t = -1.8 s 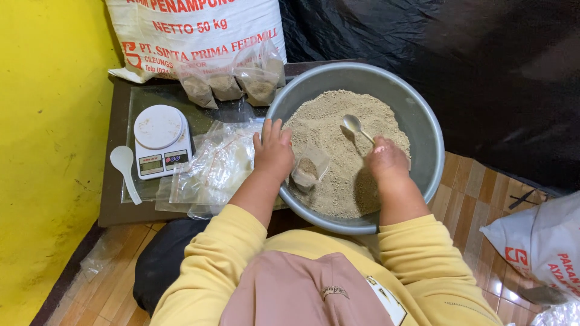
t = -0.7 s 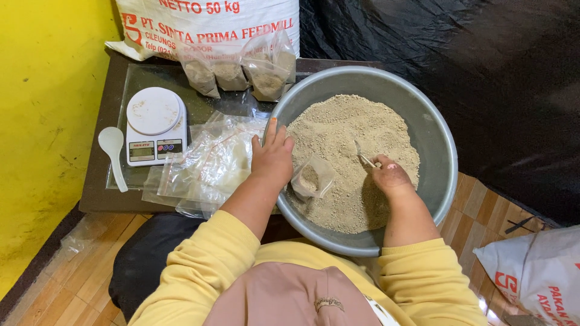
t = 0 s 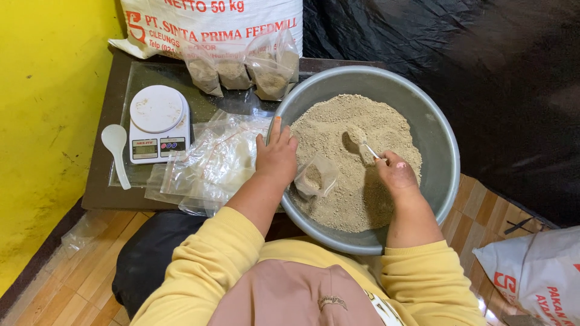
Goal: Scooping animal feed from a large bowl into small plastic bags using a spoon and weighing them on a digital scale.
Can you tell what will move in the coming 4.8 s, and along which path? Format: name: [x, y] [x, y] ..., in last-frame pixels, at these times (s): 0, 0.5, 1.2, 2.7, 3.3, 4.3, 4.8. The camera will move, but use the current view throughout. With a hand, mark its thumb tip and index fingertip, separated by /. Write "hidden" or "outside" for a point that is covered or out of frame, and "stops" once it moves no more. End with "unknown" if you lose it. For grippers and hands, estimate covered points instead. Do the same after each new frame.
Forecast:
metal spoon: [366, 146] [368, 156] [333, 175] [401, 149] [396, 150] [418, 174] [413, 175]
right hand: [378, 164]/[376, 161] [386, 178]/[384, 171] [365, 205]/[358, 184] [407, 172]/[408, 167] [406, 175]/[406, 167] [431, 185]/[430, 185] [436, 189]/[431, 192]

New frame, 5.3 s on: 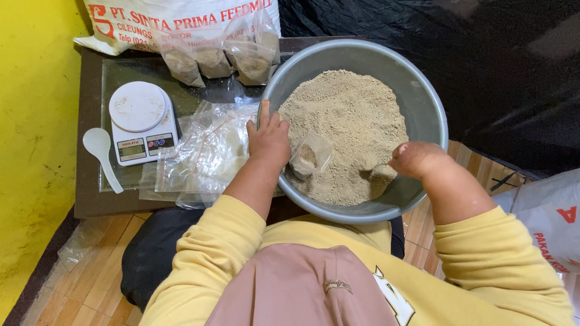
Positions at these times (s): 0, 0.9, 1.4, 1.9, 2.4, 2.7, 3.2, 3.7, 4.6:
metal spoon: [382, 167] [341, 197] [380, 169] [369, 162] [375, 159] [377, 161] [373, 150] [346, 155] [371, 162]
right hand: [394, 161]/[401, 164] [352, 196]/[355, 198] [397, 183]/[402, 183] [379, 172]/[378, 161] [382, 171]/[386, 174] [381, 169]/[383, 172] [384, 167]/[387, 167] [361, 173]/[362, 173] [381, 174]/[385, 176]

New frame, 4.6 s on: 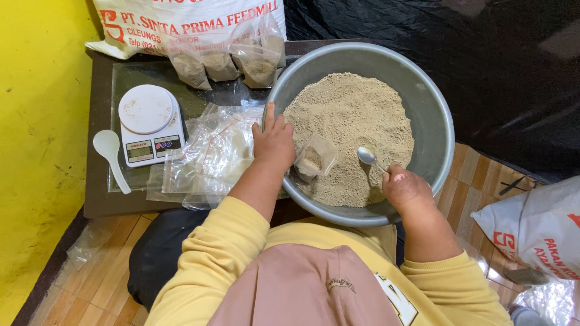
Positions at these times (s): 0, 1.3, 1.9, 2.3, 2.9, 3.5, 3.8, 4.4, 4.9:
metal spoon: [374, 163] [364, 151] [345, 151] [382, 164] [367, 160] [369, 153] [371, 152] [366, 146] [379, 170]
right hand: [384, 176]/[388, 177] [372, 165]/[374, 168] [364, 176]/[365, 178] [392, 179]/[397, 180] [378, 174]/[382, 177] [377, 169]/[381, 171] [385, 172]/[386, 173] [384, 173]/[385, 170] [391, 185]/[393, 187]

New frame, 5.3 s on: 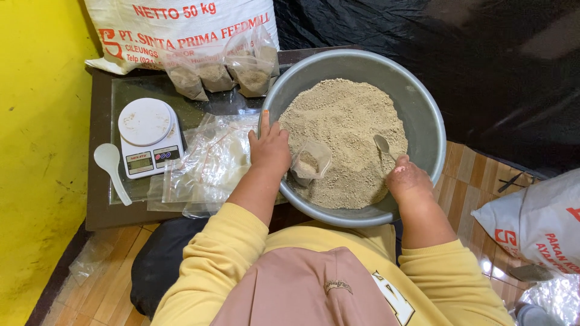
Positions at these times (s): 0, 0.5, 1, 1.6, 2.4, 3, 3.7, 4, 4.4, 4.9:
metal spoon: [387, 150] [368, 163] [367, 156] [345, 159] [376, 141] [362, 157] [362, 150] [340, 156] [357, 147] hidden
right hand: [399, 170]/[401, 169] [381, 175]/[376, 178] [379, 168]/[377, 172] [367, 174]/[361, 179] [390, 162]/[390, 162] [373, 170]/[367, 165] [378, 169]/[368, 162] [359, 175]/[348, 168] [381, 172]/[377, 160] [361, 183]/[360, 188]

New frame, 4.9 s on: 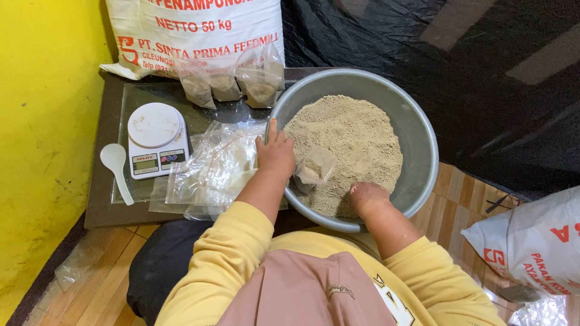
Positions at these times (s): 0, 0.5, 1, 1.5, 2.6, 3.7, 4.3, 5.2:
small clear plastic bag with feed: [313, 169] [313, 169] [325, 156] [334, 132] [153, 109] [128, 112] [150, 107] [206, 94]
left hand: [284, 152]/[290, 142] [282, 155]/[283, 141] [240, 184]/[240, 170] [235, 184]/[237, 175] [233, 170]/[243, 168] [232, 166]/[245, 164] [227, 166]/[241, 165] [234, 164]/[242, 165]
right hand: [359, 194]/[357, 199] [314, 171]/[330, 159] [333, 157]/[338, 156] [345, 122]/[346, 124] [153, 99]/[162, 98] [134, 88]/[139, 85] [147, 96]/[160, 89] [214, 77]/[217, 74]

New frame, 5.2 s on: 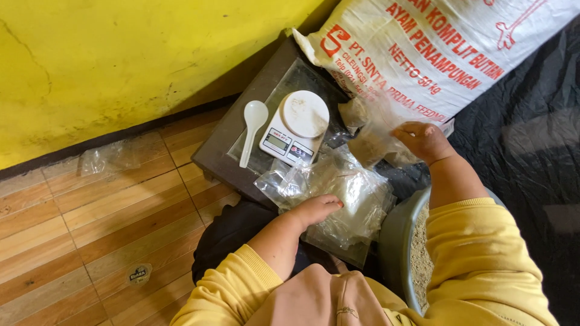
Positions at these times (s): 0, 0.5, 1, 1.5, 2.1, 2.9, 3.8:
right hand: [396, 136]/[397, 132] [404, 139]/[403, 138] [415, 140]/[411, 134] [368, 156]/[369, 154] [364, 157]/[368, 148] [392, 138]/[397, 130] [360, 184]/[364, 179]

